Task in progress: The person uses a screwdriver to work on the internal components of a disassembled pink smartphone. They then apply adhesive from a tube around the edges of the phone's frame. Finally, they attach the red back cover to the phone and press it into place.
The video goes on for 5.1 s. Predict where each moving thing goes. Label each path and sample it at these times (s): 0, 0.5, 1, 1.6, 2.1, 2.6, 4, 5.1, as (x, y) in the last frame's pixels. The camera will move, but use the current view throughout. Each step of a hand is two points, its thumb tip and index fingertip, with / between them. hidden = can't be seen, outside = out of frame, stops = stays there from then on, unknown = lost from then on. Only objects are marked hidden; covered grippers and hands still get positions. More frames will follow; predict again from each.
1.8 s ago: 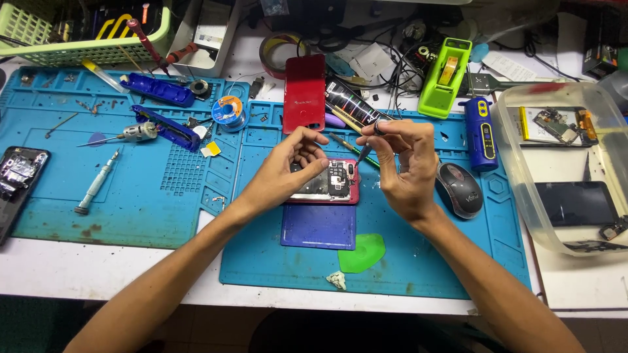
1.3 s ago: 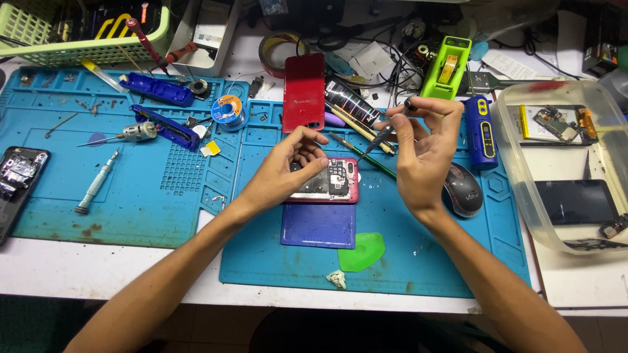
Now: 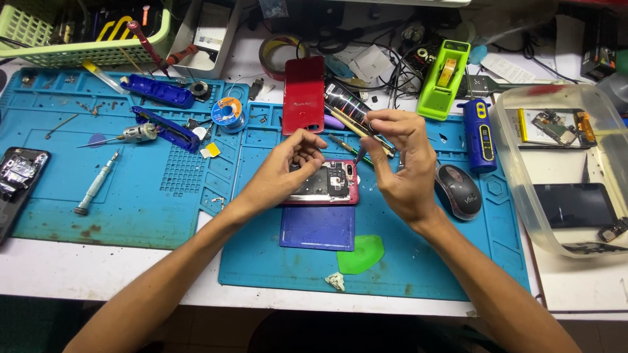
dark metal precision screwdriver: (366, 145) (370, 145) (368, 139) (366, 145) (365, 145) (365, 145) (371, 142) (384, 120)
left hand: (321, 161)/(326, 143) (321, 164)/(328, 149) (332, 173)/(336, 160) (334, 167)/(334, 162) (331, 164)/(334, 161) (328, 161)/(330, 159) (327, 161)/(329, 162) (333, 219)/(336, 158)
right hand: (366, 135)/(376, 123) (373, 136)/(385, 126) (376, 128)/(404, 101) (363, 141)/(396, 120) (368, 142)/(399, 121) (365, 141)/(397, 124) (390, 140)/(415, 122) (400, 110)/(419, 91)

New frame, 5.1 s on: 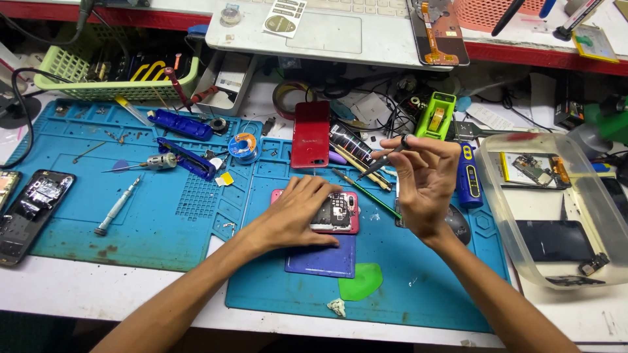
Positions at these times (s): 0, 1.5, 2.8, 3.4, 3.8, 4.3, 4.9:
dark metal precision screwdriver: (383, 161) (375, 198) (365, 187) (367, 185) (377, 178) (375, 181) (401, 169)
left hand: (336, 246)/(340, 190) (339, 222)/(340, 177) (333, 193)/(337, 192) (327, 190)/(329, 191) (325, 187)/(325, 186) (330, 191)/(330, 189) (334, 226)/(333, 195)
right hand: (396, 153)/(412, 139) (374, 194)/(391, 188) (366, 189)/(374, 181) (373, 185)/(380, 178) (386, 178)/(395, 173) (380, 181)/(390, 174) (412, 167)/(422, 163)

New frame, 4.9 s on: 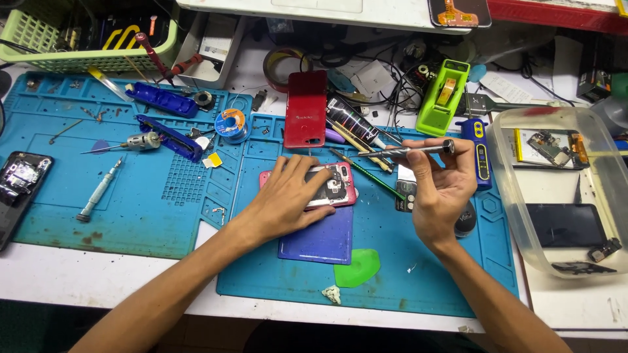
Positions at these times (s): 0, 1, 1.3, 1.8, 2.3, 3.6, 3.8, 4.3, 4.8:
pink smartphone without back cover: (311, 188) (301, 194) stops
dark metal precision screwdriver: (404, 151) (391, 164) (378, 169) (361, 191) (359, 191) (353, 189) (360, 186) (362, 180) (365, 178)
left hand: (329, 211)/(329, 177) (331, 238)/(328, 188) (338, 222)/(331, 176) (336, 217)/(333, 174) (336, 218)/(334, 173) (333, 218)/(343, 173) (343, 210)/(348, 182) (335, 187)/(340, 183) (332, 185)/(336, 180)
right hand: (417, 149)/(428, 144) (391, 165)/(407, 151) (381, 171)/(408, 153) (366, 190)/(380, 170) (360, 193)/(372, 177) (353, 200)/(363, 180) (358, 193)/(377, 164) (361, 184)/(362, 173) (365, 180)/(369, 173)

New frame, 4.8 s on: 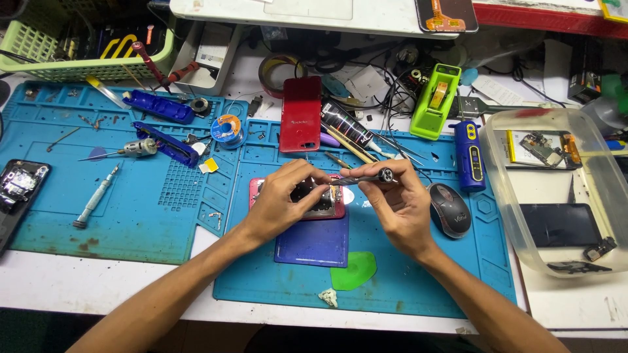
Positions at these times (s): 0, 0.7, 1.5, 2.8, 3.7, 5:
dark metal precision screwdriver: (358, 179) (368, 163) (357, 184) (374, 167) (358, 174) (355, 170)
left hand: (327, 187)/(330, 182) (323, 180)/(325, 177) (318, 180)/(318, 182) (319, 173)/(321, 176) (332, 230)/(332, 187) (331, 230)/(334, 187)
right hand: (358, 182)/(362, 175) (383, 160)/(393, 148) (354, 191)/(363, 189) (386, 165)/(400, 163) (371, 175)/(385, 161) (362, 164)/(369, 154)

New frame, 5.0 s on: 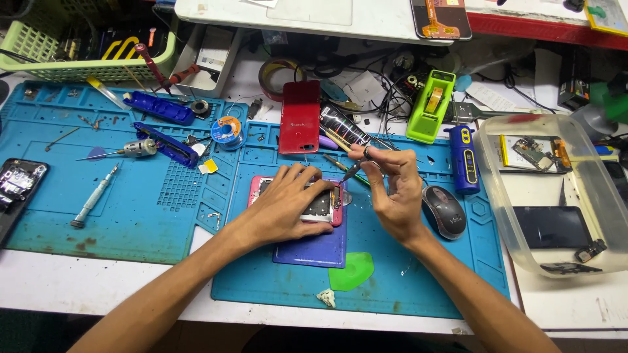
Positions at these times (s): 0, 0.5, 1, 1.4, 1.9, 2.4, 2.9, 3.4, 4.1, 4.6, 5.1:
dark metal precision screwdriver: (354, 169) (351, 172) (371, 180) (372, 219) stops
black Meetoo adhesive tube: (343, 126) (343, 126) (343, 126) (343, 126) (343, 126) (344, 130) (348, 138) (308, 176) (349, 161) (365, 176) (364, 178)
small white tube cap: hidden hidden hidden hidden hidden hidden (377, 155) (306, 145) (294, 155) (318, 178) (317, 179)
left hand: (329, 230)/(332, 188) (330, 230)/(331, 188) (329, 230)/(333, 189) (330, 231)/(331, 191) (335, 226)/(332, 192) (334, 219)/(331, 190) (332, 195)/(338, 163) (330, 195)/(312, 169) (301, 157)/(306, 147) (315, 182)/(323, 184) (308, 181)/(316, 185)
right hand: (360, 164)/(367, 155) (358, 168)/(371, 155) (373, 162)/(381, 145) (350, 178)/(351, 170) (372, 160)/(375, 154) (373, 158)/(377, 155) (374, 156)/(381, 158) (337, 205)/(340, 164) (376, 166)/(373, 160) (416, 154)/(368, 136) (399, 158)/(352, 172)

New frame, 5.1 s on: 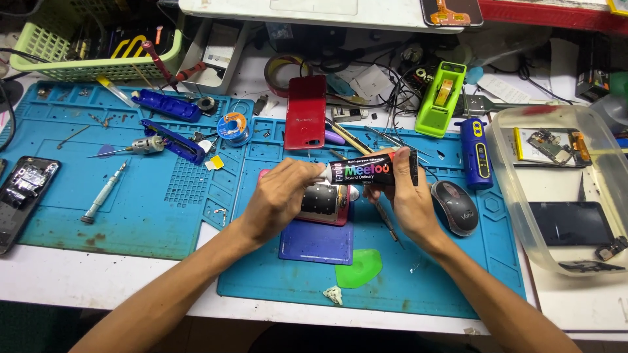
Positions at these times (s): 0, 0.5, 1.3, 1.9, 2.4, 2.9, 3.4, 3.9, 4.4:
pink smartphone without back cover: (307, 199) (307, 199) (307, 199) (305, 198) (317, 190) (276, 170) (306, 199) (305, 212) (305, 212)
black Meetoo adhesive tube: (371, 170) (360, 168) (399, 147) (389, 153) (409, 145) (406, 153) (385, 169) (383, 173) (382, 174)
small white tube cap: (323, 173) (298, 165) (289, 152) (287, 163) stops
left hand: (314, 175)/(322, 179) (298, 151)/(295, 195) (295, 161)/(297, 151) (280, 228)/(271, 174) (301, 193)/(299, 167) (282, 129)/(293, 142) (297, 150)/(337, 144) (313, 165)/(348, 197) (313, 164)/(344, 199)
right hand: (407, 150)/(358, 166) (393, 152)/(352, 175) (438, 144)/(388, 157) (432, 140)/(384, 128) (430, 135)/(399, 123) (432, 133)/(386, 133) (403, 153)/(364, 147) (395, 159)/(361, 151) (389, 158)/(360, 153)

